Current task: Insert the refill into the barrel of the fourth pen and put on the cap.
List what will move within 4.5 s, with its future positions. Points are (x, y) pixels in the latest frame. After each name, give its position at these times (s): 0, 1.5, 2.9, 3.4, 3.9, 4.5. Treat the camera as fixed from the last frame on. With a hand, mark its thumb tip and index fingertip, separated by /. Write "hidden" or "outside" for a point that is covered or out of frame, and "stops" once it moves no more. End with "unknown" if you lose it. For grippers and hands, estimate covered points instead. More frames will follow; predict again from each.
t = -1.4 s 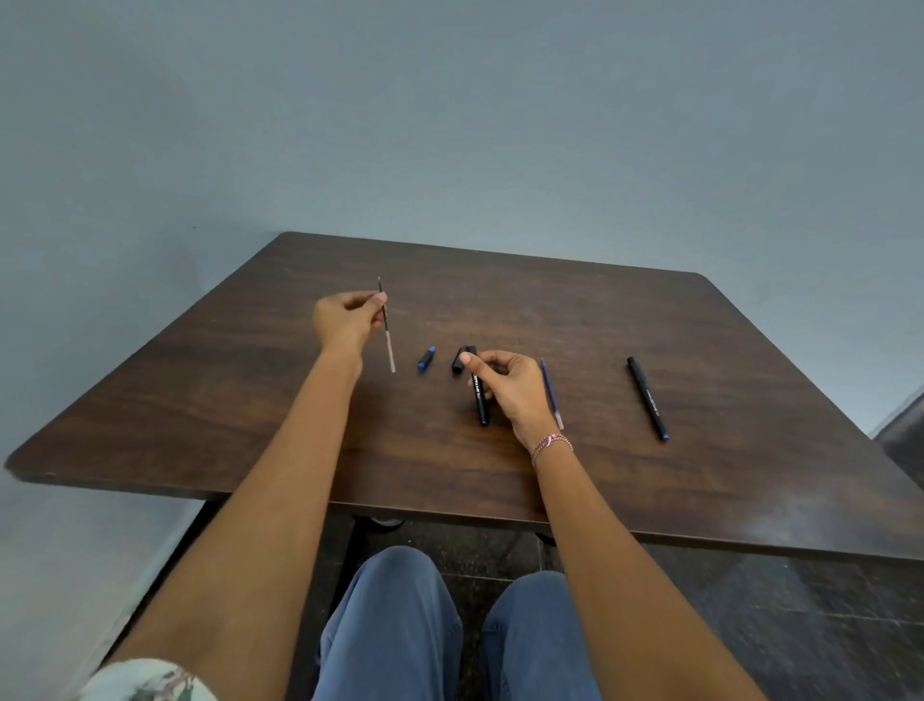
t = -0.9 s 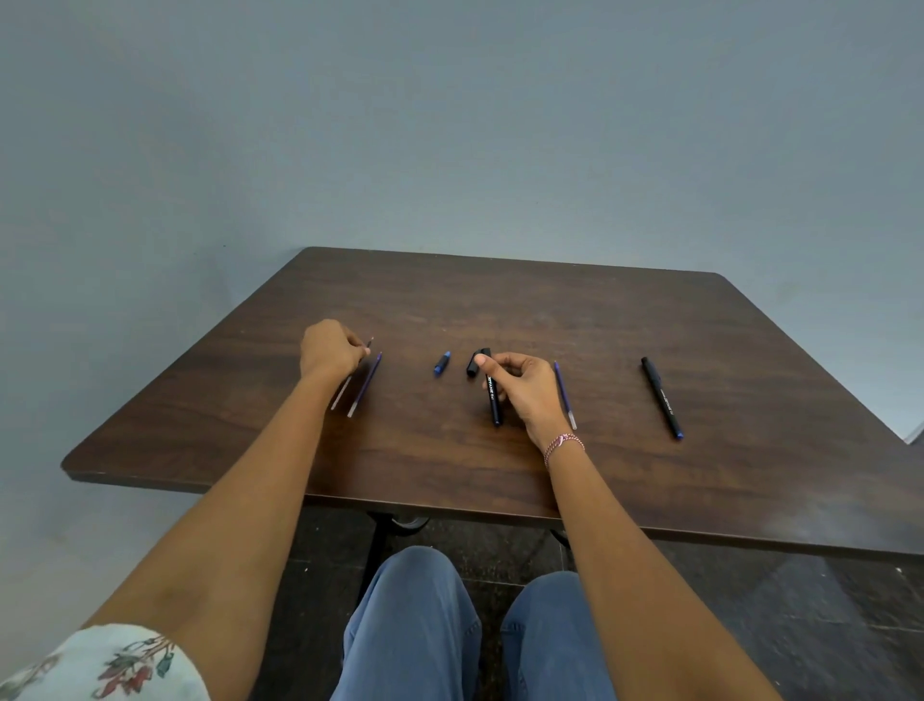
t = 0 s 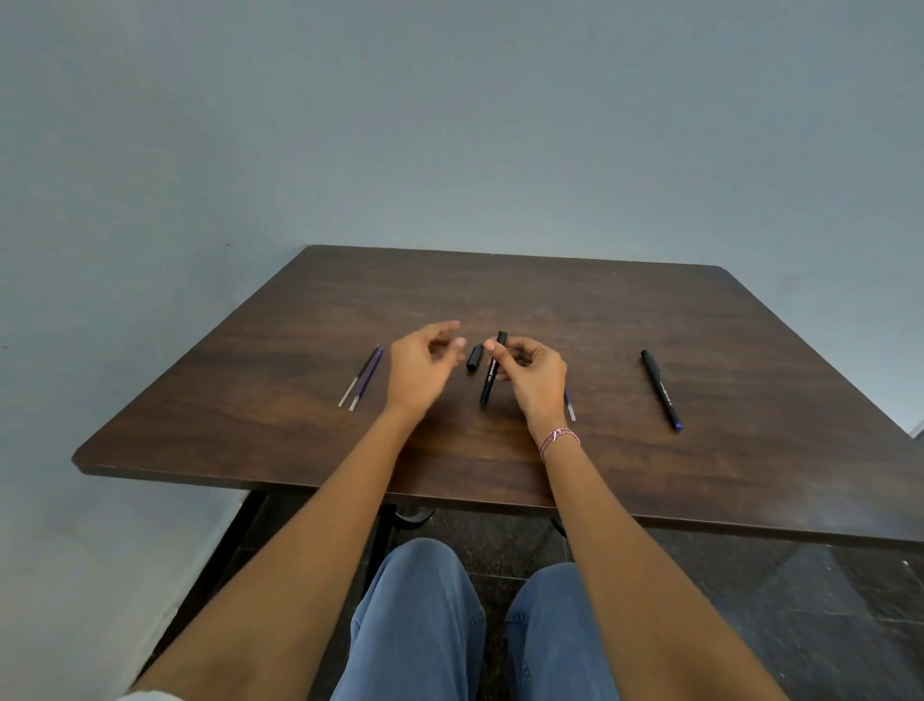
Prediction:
full blue pen refill: (567, 403) (566, 386) (562, 337) (567, 335) (549, 338) (525, 347)
left hand: (460, 342)/(457, 325) (492, 382)/(485, 365) (494, 384)/(493, 370) stops
right hand: (487, 343)/(493, 343) (560, 379)/(575, 370) (564, 335)/(565, 326) (569, 335)/(573, 329) (545, 341)/(547, 332) (534, 337)/(521, 345)

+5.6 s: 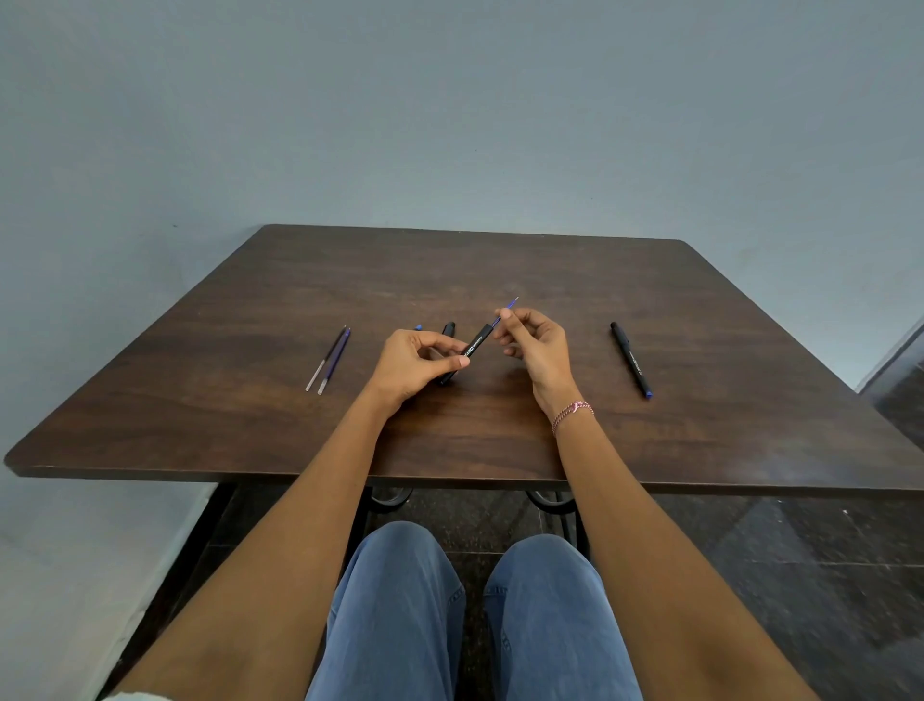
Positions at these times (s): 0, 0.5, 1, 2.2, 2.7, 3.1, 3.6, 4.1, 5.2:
black pen barrel: (468, 353) (459, 343) (391, 309) (427, 322) (448, 339) (459, 350) stops
full blue pen refill: (495, 322) (483, 305) (385, 265) (432, 279) (465, 300) (484, 318) (490, 327) (491, 329) hidden
blue pen tip section: (417, 328) (417, 328) (417, 328) (447, 299) (491, 319) (513, 305) (530, 303) (524, 303) (494, 312)
left hand: (469, 364)/(468, 347) (460, 349)/(456, 333) (394, 312)/(386, 305) (430, 327)/(423, 317) (451, 345)/(447, 335) (460, 359)/(457, 346) stops
right hand: (502, 312)/(497, 322) (505, 311)/(496, 314) (446, 319)/(439, 315) (445, 304)/(448, 305) (488, 318)/(495, 314) (511, 307)/(528, 295) (531, 303)/(551, 301) (525, 302)/(541, 294) (496, 308)/(502, 301)

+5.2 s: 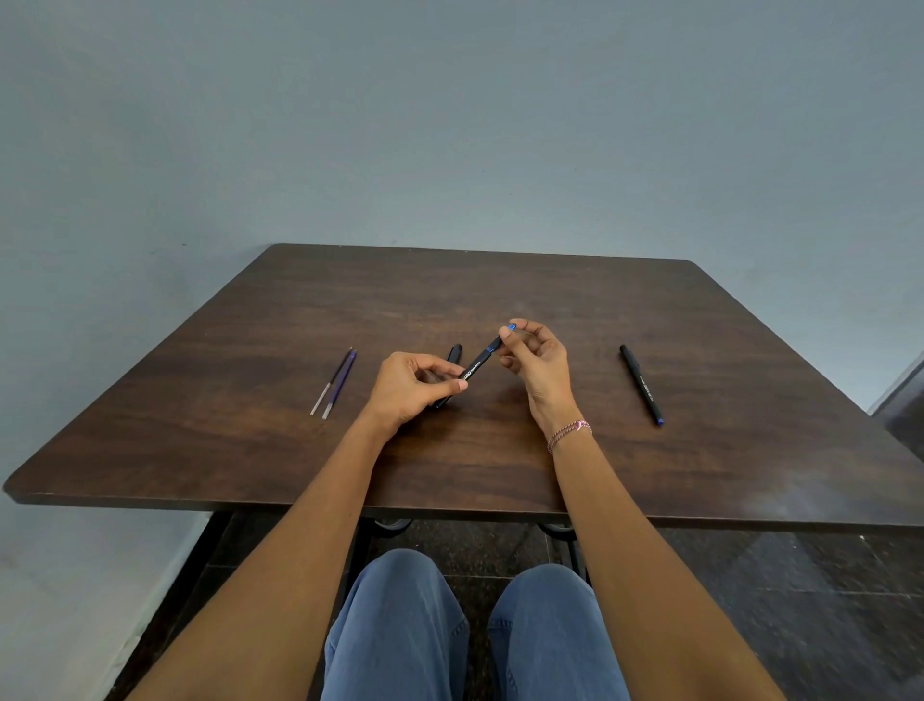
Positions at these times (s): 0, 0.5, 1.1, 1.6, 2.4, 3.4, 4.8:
right hand: (503, 330)/(509, 323) (501, 336)/(500, 322) (507, 337)/(502, 316) (508, 329)/(493, 318) (501, 334)/(488, 324) (499, 334)/(503, 340) (501, 332)/(496, 324)

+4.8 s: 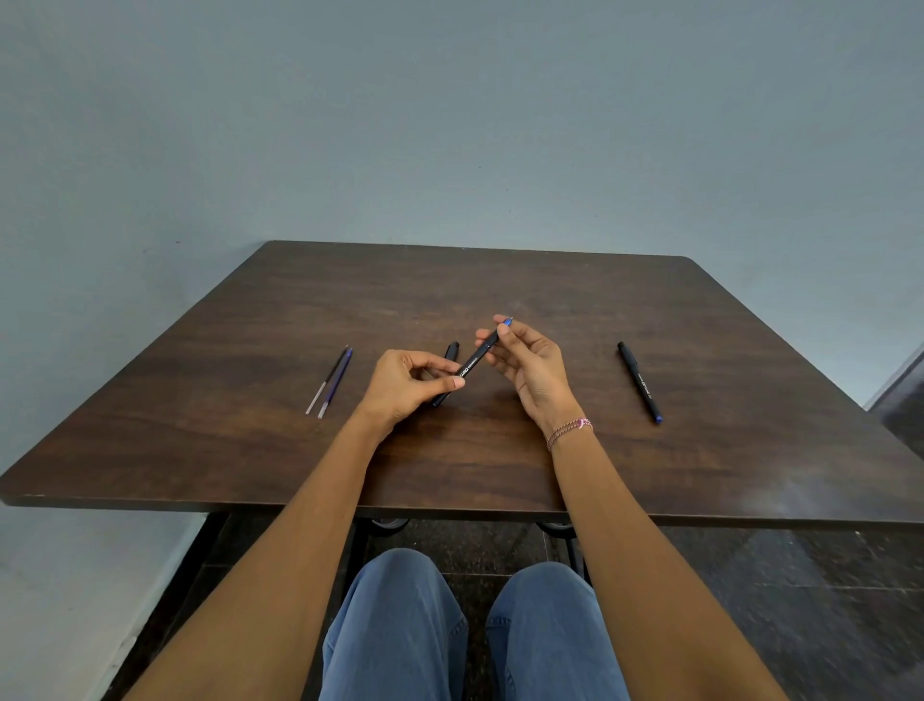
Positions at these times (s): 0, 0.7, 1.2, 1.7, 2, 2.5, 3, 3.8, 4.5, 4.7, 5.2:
black pen barrel: (461, 376) (459, 374) (457, 372) (459, 375) (459, 377) (445, 353) (437, 349) (448, 359) (461, 375) stops
blue pen tip section: (498, 332) (495, 332) (492, 330) (498, 332) (500, 335) (465, 305) (449, 301) (472, 316) (498, 341) (496, 340) hidden
black pen cap: (450, 353) (450, 353) (450, 353) (450, 353) (450, 353) (450, 353) (450, 357) (494, 338) (530, 320) (521, 321) (493, 328)
left hand: (464, 385)/(461, 369) (463, 382)/(460, 367) (463, 381)/(460, 366) (463, 384)/(461, 369) (464, 386)/(463, 371) (449, 362)/(444, 352) (440, 354)/(435, 345) (450, 368)/(447, 361) (460, 386)/(459, 376) (460, 386)/(459, 375) (457, 379)/(456, 369)
right hand: (498, 329)/(493, 320) (503, 326)/(491, 312) (501, 323)/(495, 314) (487, 339)/(492, 321) (485, 339)/(496, 328) (485, 336)/(487, 322) (440, 363)/(445, 353) (491, 336)/(496, 335) (524, 321)/(547, 313) (515, 320)/(536, 312) (486, 327)/(504, 317)

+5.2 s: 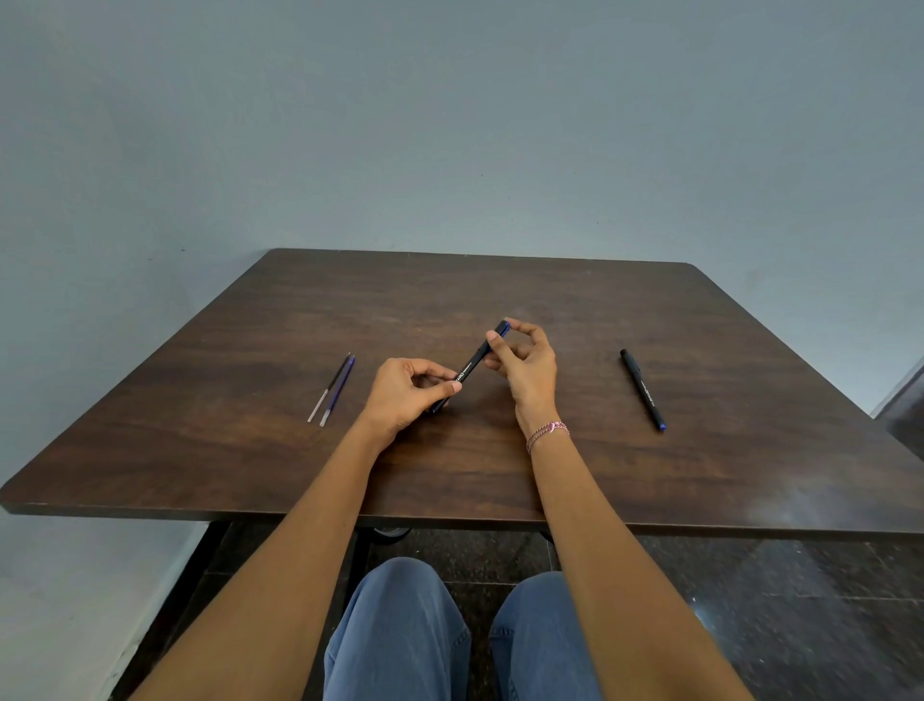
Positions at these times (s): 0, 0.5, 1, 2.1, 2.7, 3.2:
black pen barrel: (461, 379) (459, 378) (461, 376) (570, 376) (629, 395) (632, 398)
black pen cap: (495, 337) (490, 336) (493, 339) (574, 340) (626, 361) (628, 365)
left hand: (459, 388)/(458, 378) (456, 388)/(455, 377) (456, 388)/(455, 372) (578, 417)/(572, 397) (652, 426)/(630, 408) (664, 424)/(637, 406)
right hand: (488, 335)/(505, 325) (462, 355)/(501, 325) (466, 352)/(501, 326) (594, 303)/(577, 329) (635, 320)/(613, 352) (632, 327)/(616, 353)

